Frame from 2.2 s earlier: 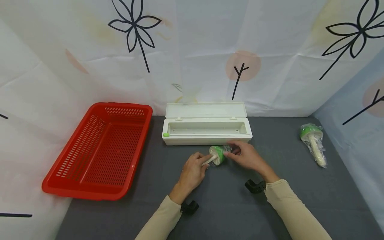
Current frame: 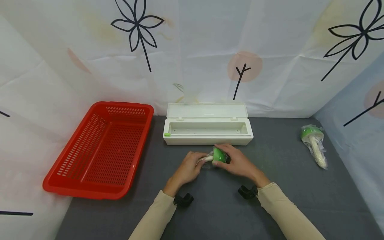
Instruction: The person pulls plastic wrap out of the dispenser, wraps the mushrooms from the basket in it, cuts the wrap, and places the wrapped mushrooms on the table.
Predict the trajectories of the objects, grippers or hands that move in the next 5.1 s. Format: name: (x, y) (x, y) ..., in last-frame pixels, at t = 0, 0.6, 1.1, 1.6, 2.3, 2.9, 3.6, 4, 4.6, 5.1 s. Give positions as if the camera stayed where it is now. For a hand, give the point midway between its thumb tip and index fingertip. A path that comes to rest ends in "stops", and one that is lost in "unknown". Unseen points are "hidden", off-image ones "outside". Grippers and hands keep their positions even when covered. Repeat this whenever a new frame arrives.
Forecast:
green-capped mushroom in plastic wrap: (211, 157) (211, 157) (210, 157) (209, 157) (214, 158) (216, 163) (218, 164) (214, 165) stops
left hand: (207, 159) (208, 159) (200, 161) (195, 162) (203, 169) (214, 177) (221, 178) (211, 177) (186, 163) (180, 159)
right hand: (215, 153) (215, 154) (218, 153) (218, 153) (225, 152) (224, 149) (226, 164) (220, 168) (215, 170) (212, 170)

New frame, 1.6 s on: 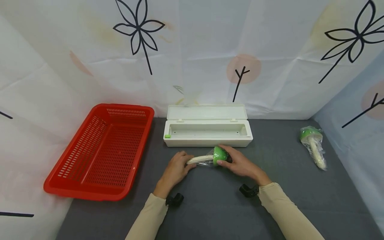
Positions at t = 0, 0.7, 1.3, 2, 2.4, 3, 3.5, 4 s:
green-capped mushroom in plastic wrap: (209, 158) (214, 160) (216, 165) (218, 166) (214, 166) (212, 166) (212, 166) (243, 167)
left hand: (195, 163) (203, 170) (214, 178) (221, 179) (211, 178) (187, 165) (180, 161) (171, 156)
right hand: (218, 154) (225, 153) (224, 150) (226, 165) (220, 169) (215, 171) (212, 171) (243, 173)

